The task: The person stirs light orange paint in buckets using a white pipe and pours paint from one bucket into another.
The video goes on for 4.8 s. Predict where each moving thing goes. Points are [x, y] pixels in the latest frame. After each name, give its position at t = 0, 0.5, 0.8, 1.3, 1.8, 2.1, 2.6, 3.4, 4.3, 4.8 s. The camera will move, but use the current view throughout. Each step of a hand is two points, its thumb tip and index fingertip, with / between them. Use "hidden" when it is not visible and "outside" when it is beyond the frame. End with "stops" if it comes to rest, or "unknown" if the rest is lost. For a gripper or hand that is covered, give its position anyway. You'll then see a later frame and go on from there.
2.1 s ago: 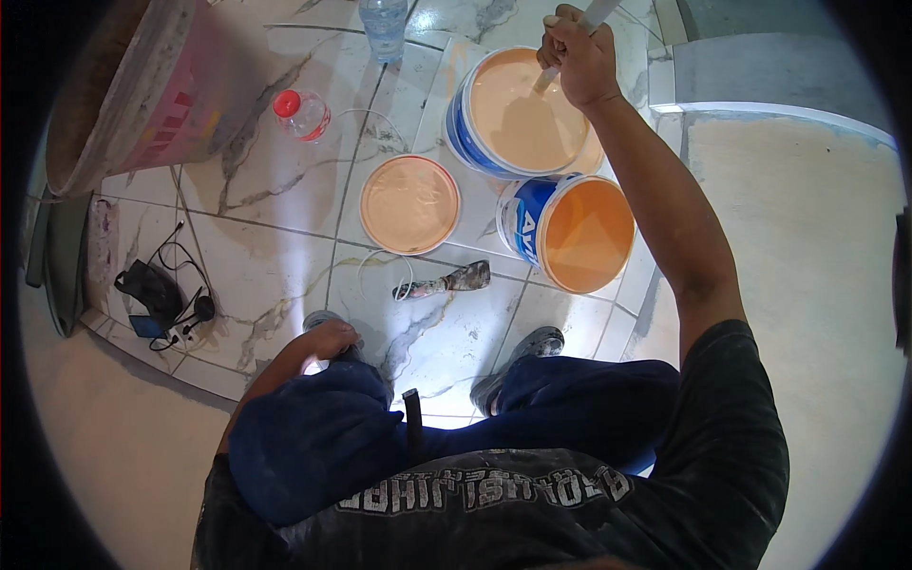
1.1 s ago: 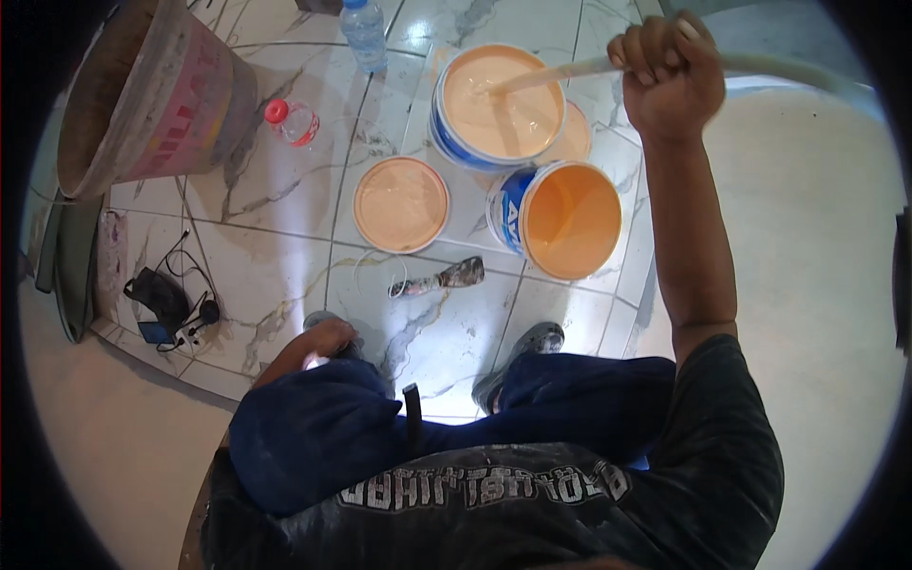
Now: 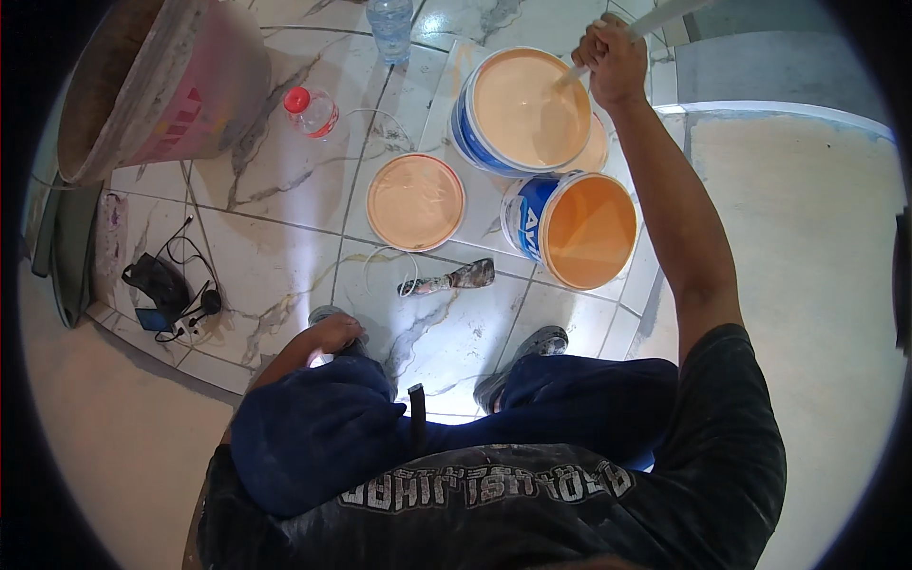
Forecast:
white pipe: [613, 44] [603, 90] [641, 53] [602, 80] [619, 27] [556, 37] [636, 75] [673, 88] [736, 105] [703, 117]
blue and white paint bucket: [523, 111] [523, 111] [523, 111] [523, 111] [523, 111] [521, 119] [541, 121] [548, 128] [555, 129] [558, 133]
left hand: [363, 331]/[353, 343] [360, 329]/[351, 339] [361, 311]/[356, 316] [404, 197]/[407, 189] [465, 137]/[455, 135] [469, 150]/[461, 147] [474, 152]/[452, 139] [490, 175]/[486, 140] [498, 168]/[487, 137] [491, 171]/[482, 140]
right hand: [595, 24]/[603, 47] [558, 83]/[575, 104] [609, 41]/[614, 62] [554, 70]/[568, 96] [588, 15]/[596, 35] [517, 31]/[532, 56] [610, 52]/[616, 80] [703, 32]/[701, 66] [813, 84]/[795, 109] [768, 78]/[748, 108]

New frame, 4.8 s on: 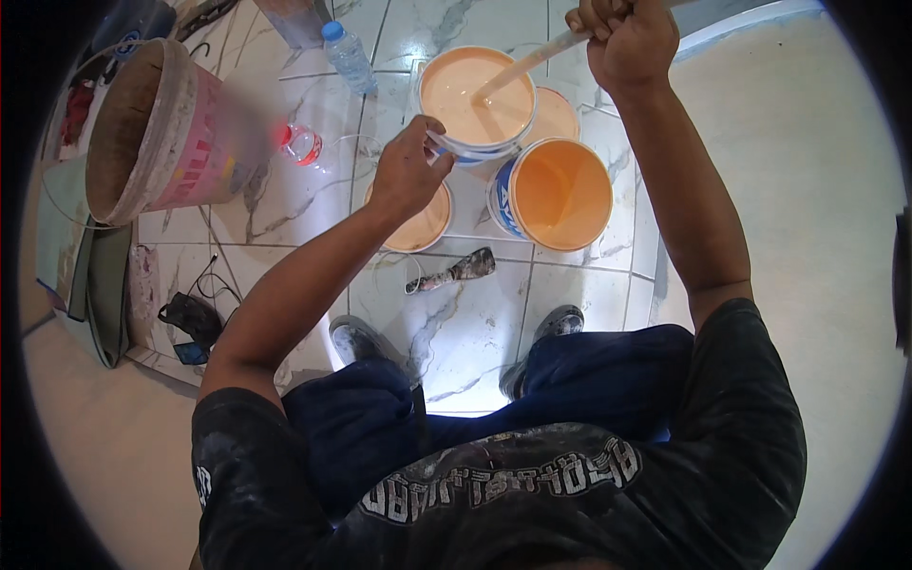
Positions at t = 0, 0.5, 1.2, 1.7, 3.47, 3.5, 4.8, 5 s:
white pipe: [577, 37] [614, 41] [633, 146] [597, 118] [560, 103] stops
blue and white paint bucket: [476, 104] [475, 105] [491, 110] [495, 105] [535, 68] [532, 63] [552, 41] [563, 31]
left hand: [451, 160]/[437, 135] [451, 161]/[435, 137] [450, 161]/[433, 138] [448, 152]/[432, 129] [487, 130]/[480, 124] [481, 130]/[474, 126] [471, 102]/[452, 98] [463, 104]/[441, 100]
right hand: outside/[629, 14] outside/[677, 26] [616, 128]/[616, 144] [574, 103]/[572, 108] [652, 156]/[651, 141] [662, 178]/[658, 164] [616, 383]/[612, 373] [592, 374]/[587, 363]

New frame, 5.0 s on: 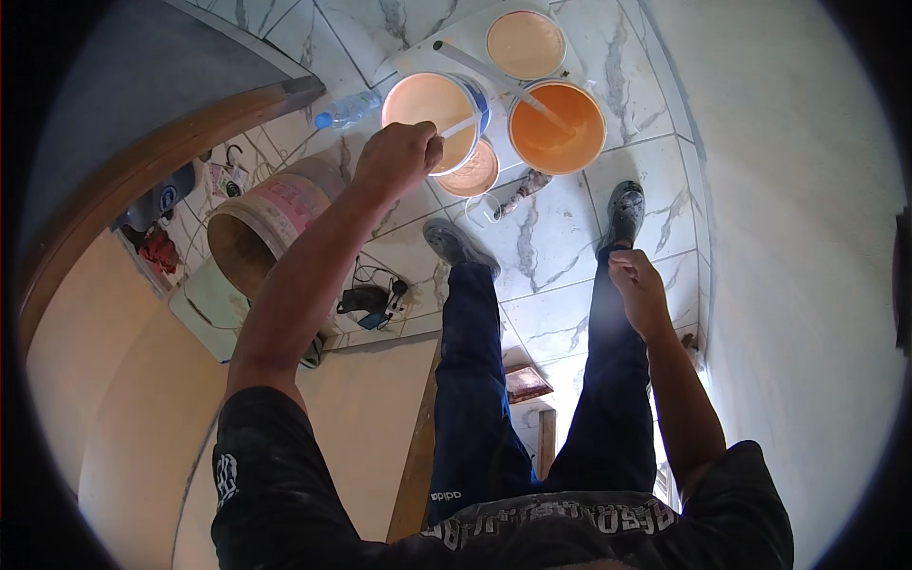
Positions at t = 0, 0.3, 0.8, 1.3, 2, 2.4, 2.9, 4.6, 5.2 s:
blue and white paint bucket: [435, 121] [434, 145] [467, 209] [504, 242] [531, 241] [558, 231] [561, 224] [551, 224] [551, 222]
left hand: [435, 140]/[420, 146] [432, 176]/[415, 183] [471, 274]/[451, 281] [529, 328]/[514, 329] [566, 322]/[554, 318] [579, 307]/[568, 301] [583, 301]/[571, 297] [592, 288]/[582, 284] [592, 287]/[581, 284]
right hand: [612, 268]/[613, 257] [556, 244]/[557, 238] [531, 207]/[516, 211] [559, 226]/[537, 220] [570, 247]/[547, 237] unknown

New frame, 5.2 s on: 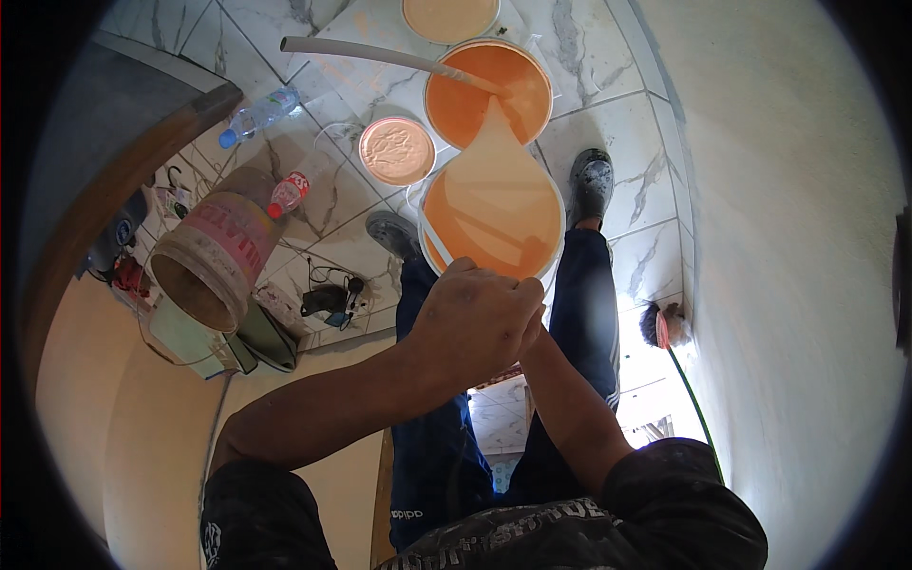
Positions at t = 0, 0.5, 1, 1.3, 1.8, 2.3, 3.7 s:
blue and white paint bucket: [492, 215] [489, 215] [490, 212] [485, 213] [489, 218] [486, 233] [312, 134]
left hand: [532, 312]/[517, 309] [532, 310]/[516, 307] [531, 308]/[514, 306] [526, 313]/[509, 314] [526, 323]/[508, 323] [521, 358]/[504, 358] [314, 175]/[303, 185]
right hand: [525, 265]/[504, 250] [523, 267]/[502, 253] [522, 268]/[502, 254] [524, 260]/[501, 245] [527, 252]/[503, 240] [527, 242]/[501, 231] [507, 149]/[519, 143]

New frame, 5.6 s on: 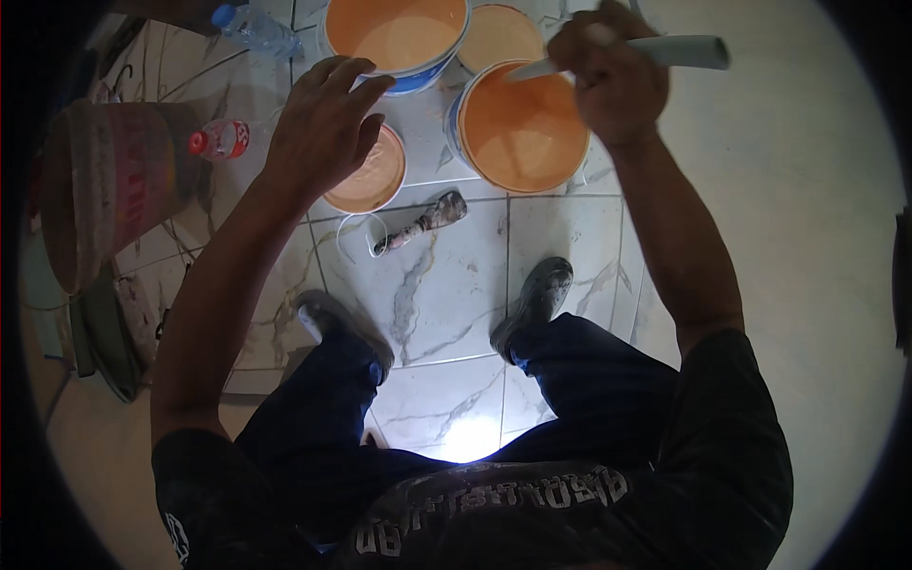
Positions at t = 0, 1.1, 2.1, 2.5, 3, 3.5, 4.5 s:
white pipe: [613, 57] [648, 72] [655, 112] [601, 170] [597, 151] [594, 142] [601, 125]
left hand: [371, 110]/[387, 77] [312, 74]/[314, 71] [307, 95]/[312, 94] [305, 95]/[308, 96] [296, 95]/[302, 95] [306, 80]/[317, 80] [313, 49]/[318, 53]
right hand: [580, 41]/[594, 61] [643, 61]/[645, 75] [651, 101]/[650, 123] [591, 169]/[609, 174] [577, 145]/[585, 158] [580, 136]/[596, 148] [588, 120]/[607, 138]

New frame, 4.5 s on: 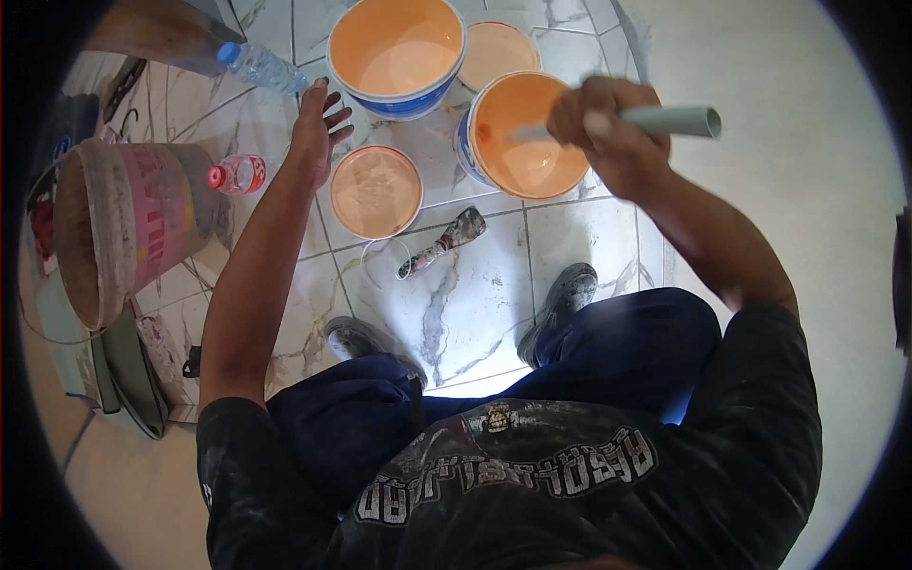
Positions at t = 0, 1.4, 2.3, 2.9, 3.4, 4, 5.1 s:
white pipe: [606, 125] [639, 74] [623, 145] [662, 115] [640, 118] [613, 50] [613, 50]
blue and white paint bucket: [396, 54] [396, 54] [396, 54] [396, 54] [396, 54] [396, 55] [390, 202]
right hand: [595, 120]/[613, 135] [630, 66]/[645, 84] [632, 130]/[641, 146] [664, 108]/[667, 129] [669, 83]/[665, 113] [482, 192]/[489, 197] [419, 262]/[376, 264]

